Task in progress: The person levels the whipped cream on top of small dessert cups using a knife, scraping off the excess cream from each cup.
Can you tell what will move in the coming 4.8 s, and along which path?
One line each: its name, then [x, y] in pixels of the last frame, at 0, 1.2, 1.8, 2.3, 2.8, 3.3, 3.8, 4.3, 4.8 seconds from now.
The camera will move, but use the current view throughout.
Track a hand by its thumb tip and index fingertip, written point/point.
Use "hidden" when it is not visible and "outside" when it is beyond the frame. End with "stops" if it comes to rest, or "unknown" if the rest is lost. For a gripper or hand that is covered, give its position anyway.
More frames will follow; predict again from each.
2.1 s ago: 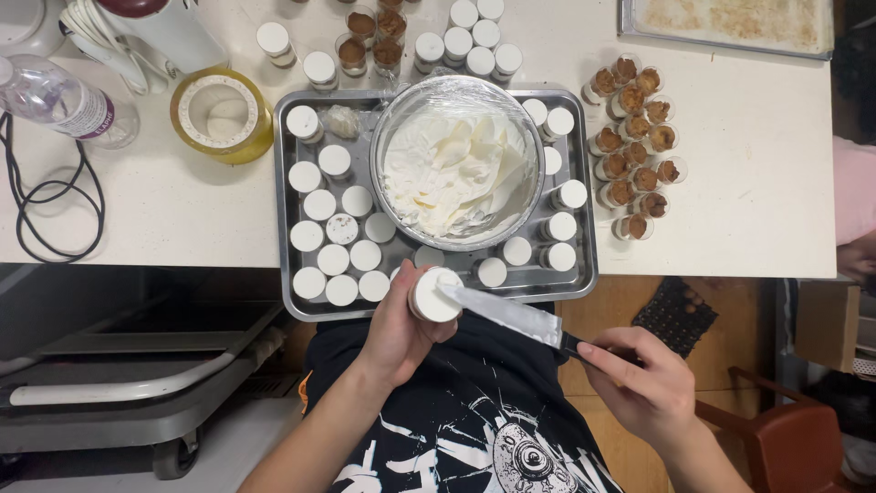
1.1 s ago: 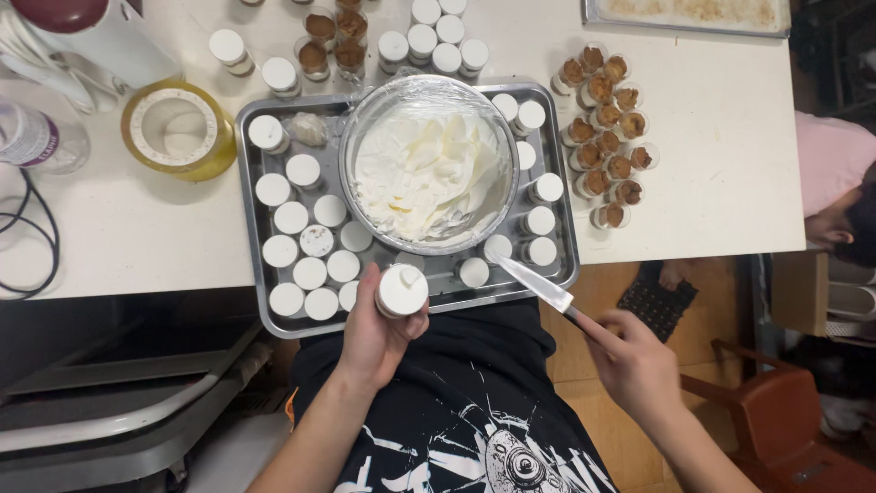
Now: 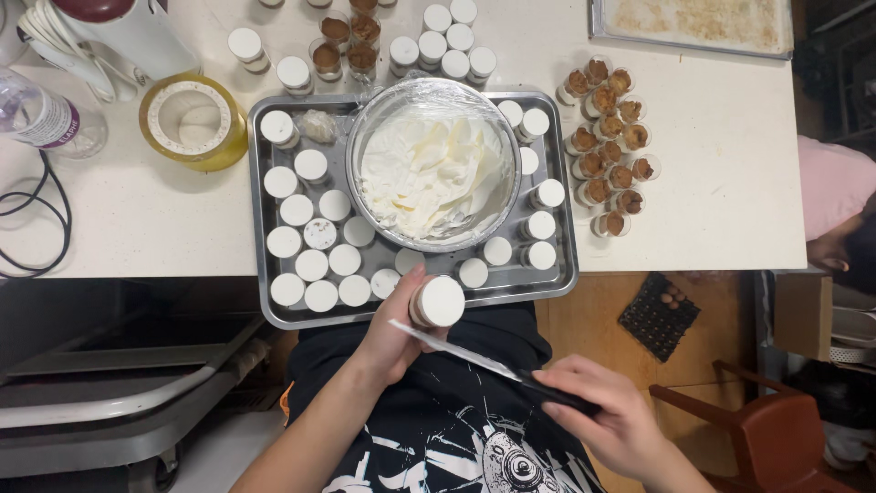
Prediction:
black-handled knife: [495, 368] [531, 295] [525, 294] [533, 303] [531, 305] [530, 307] [526, 307] [522, 298] [526, 287]
small dessert cup with white cream top: [438, 303] [419, 298] [460, 281] [441, 292] [445, 293] [445, 284] stops
left hand: [417, 267]/[447, 297] [395, 268]/[422, 309] [429, 294]/[442, 267] [440, 318]/[427, 279] [447, 316]/[429, 283] [445, 304]/[426, 273] [439, 308]/[415, 271] [440, 333]/[418, 290] [455, 308]/[442, 304]
right hand: [548, 412]/[536, 378] [552, 337]/[547, 314] [539, 357]/[542, 321] [542, 360]/[546, 326] [542, 363]/[545, 328] [543, 365]/[546, 330] [540, 366]/[542, 332] [536, 354]/[537, 320] [539, 343]/[542, 310]

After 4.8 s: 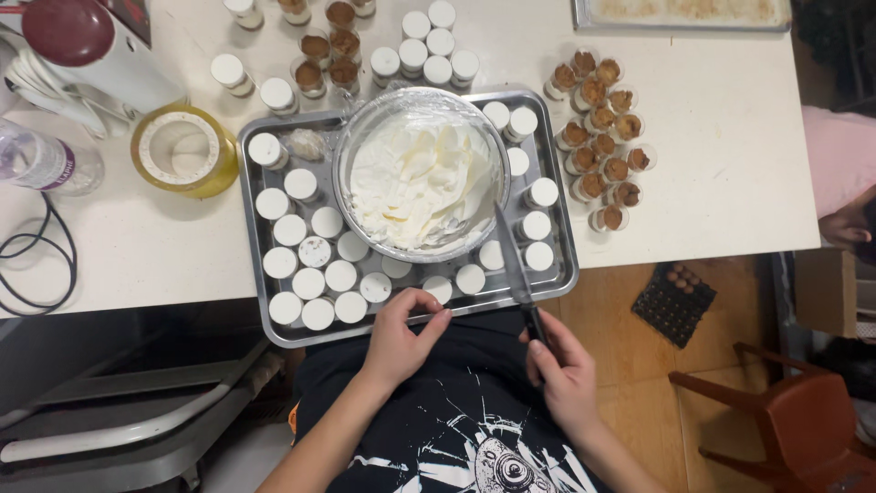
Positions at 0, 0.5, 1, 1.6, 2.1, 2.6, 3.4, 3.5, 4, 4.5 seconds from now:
black-handled knife: [520, 288] [515, 276] [533, 272] [553, 251] [507, 207] [502, 239] [450, 270] [445, 271] [437, 245] [480, 247]
small dessert cup with brown cake layer: [309, 79] [309, 79] [309, 79] [277, 88] [322, 278] [331, 288] [323, 293] [324, 293] [332, 288] [354, 271]
left hand: [446, 315]/[434, 312] [408, 290]/[405, 305] [316, 110]/[284, 71] [305, 106]/[263, 76] [358, 294]/[311, 259] [371, 305]/[319, 266] [359, 309]/[315, 272] [359, 310]/[316, 273] [365, 305]/[321, 268] [383, 290]/[343, 248]
right hand: [535, 344]/[537, 310] [530, 337]/[532, 303] [545, 331]/[549, 299] [592, 292]/[586, 257] [536, 193]/[533, 197] [528, 231]/[527, 240] [480, 278]/[464, 270] [469, 280]/[455, 271] [466, 267]/[450, 252] [517, 268]/[503, 241]

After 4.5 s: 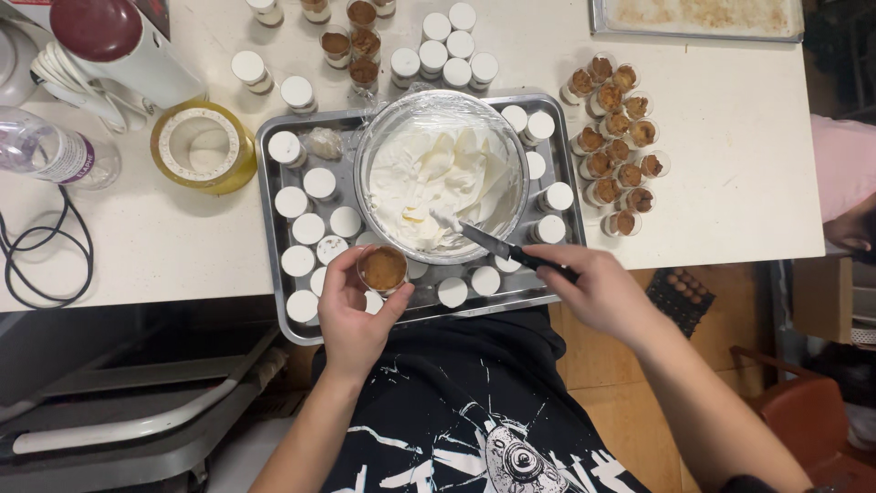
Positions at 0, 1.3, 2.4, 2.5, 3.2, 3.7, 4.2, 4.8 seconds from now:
black-handled knife: [504, 249] [504, 214] [473, 238] [488, 234] [538, 289] [559, 308] [562, 312] [572, 268]
small dessert cup with brown cake layer: [383, 270] [384, 282] [373, 279] [381, 278] [474, 258] [450, 255] [448, 271] [411, 262]
left hand: [409, 289]/[370, 246] [407, 300]/[372, 261] [397, 296]/[361, 257] [405, 294]/[369, 255] [497, 280]/[470, 233] [472, 279]/[443, 232] [465, 302]/[443, 249] [433, 285]/[406, 239]
right hand: [540, 271]/[527, 244] [524, 226]/[520, 209] [511, 249]/[492, 241] [527, 252]/[508, 241] [569, 336]/[578, 313] [615, 355]/[613, 331] [641, 359]/[628, 334] [627, 310]/[611, 276]

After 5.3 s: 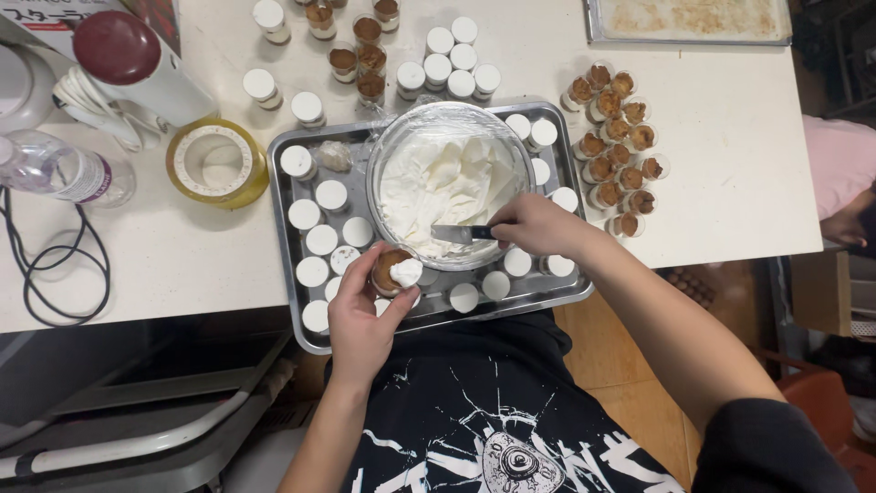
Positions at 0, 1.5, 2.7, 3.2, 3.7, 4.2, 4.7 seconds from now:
black-handled knife: [474, 233] [552, 303] [561, 318] [565, 320] [560, 324] [552, 315] [543, 311]
small dessert cup with brown cake layer: [396, 273] [445, 255] [450, 289] [443, 293] [442, 307] [432, 290] [434, 284]
left hand: [413, 291]/[385, 245] [438, 279]/[440, 234] [415, 275]/[459, 261] [411, 264]/[459, 269] [420, 261]/[461, 294] [398, 260]/[443, 268] [396, 261]/[438, 262]
right hand: [495, 232]/[488, 232] [600, 350]/[597, 321] [642, 366]/[622, 331] [643, 362]/[620, 328] [645, 357]/[621, 330] [628, 362]/[604, 325] [609, 358]/[589, 320]

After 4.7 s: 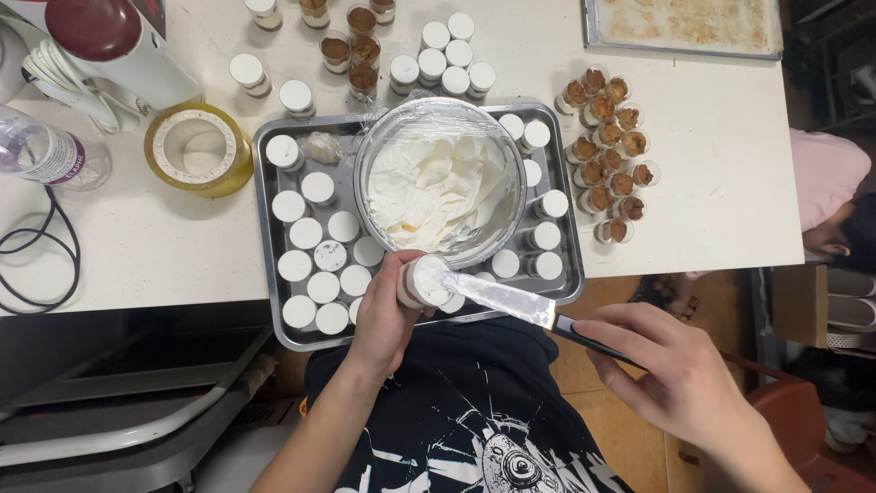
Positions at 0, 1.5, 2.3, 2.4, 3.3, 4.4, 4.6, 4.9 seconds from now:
black-handled knife: [537, 312] [467, 253] [504, 274] [501, 276] [528, 293] [531, 299] [529, 305] [514, 289]
small dessert cup with brown cake layer: [426, 282] [337, 262] [436, 251] [436, 251] [419, 258] [418, 262] stops
left hand: [388, 257]/[430, 260] [295, 258]/[345, 256] [396, 227]/[452, 244] [395, 231]/[448, 243] [372, 229]/[425, 236] [375, 235]/[424, 234] [376, 235]/[427, 241] [376, 236]/[427, 243]
right hand: [600, 361]/[583, 323] [499, 258]/[477, 254] [536, 323]/[541, 303] [533, 323]/[538, 303] [560, 335]/[561, 311] [571, 340]/[569, 323] [569, 344]/[564, 325] [554, 347]/[552, 321]

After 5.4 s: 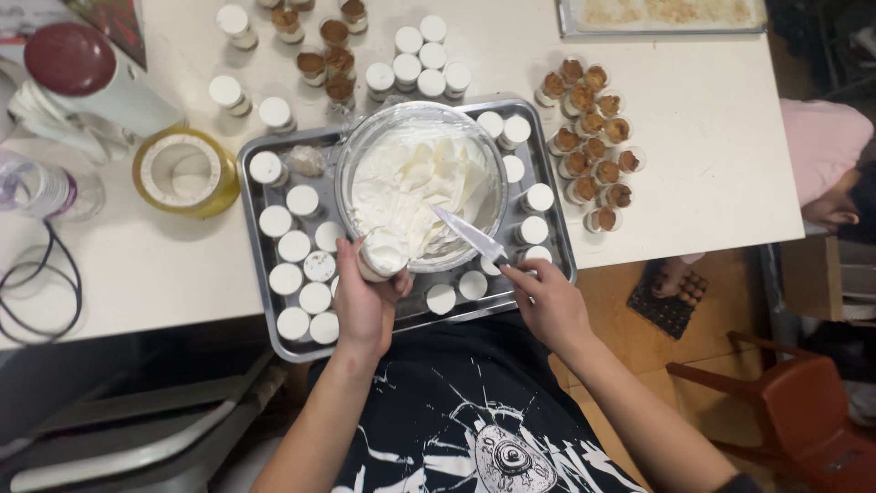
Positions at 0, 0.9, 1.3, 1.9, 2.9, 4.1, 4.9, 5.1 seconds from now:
black-handled knife: [490, 251] [477, 303] [477, 308] [463, 348] [542, 297] [516, 298] [533, 311] [522, 324]
small dessert cup with brown cake layer: [382, 255] [408, 279] [409, 280] [401, 271] [400, 276] [406, 279] [417, 300] [424, 311]
left hand: [338, 239]/[390, 239] [357, 255]/[411, 255] [357, 261]/[408, 256] [350, 259]/[394, 254] [367, 256]/[402, 261] [382, 249]/[421, 279] [387, 266]/[424, 284] [401, 268]/[437, 297]
right hand: [518, 287]/[506, 268] [521, 356]/[509, 323] [519, 359]/[510, 328] [516, 378]/[491, 353] [574, 340]/[568, 310] [560, 337]/[555, 302] [578, 345]/[580, 324] [565, 346]/[563, 326]

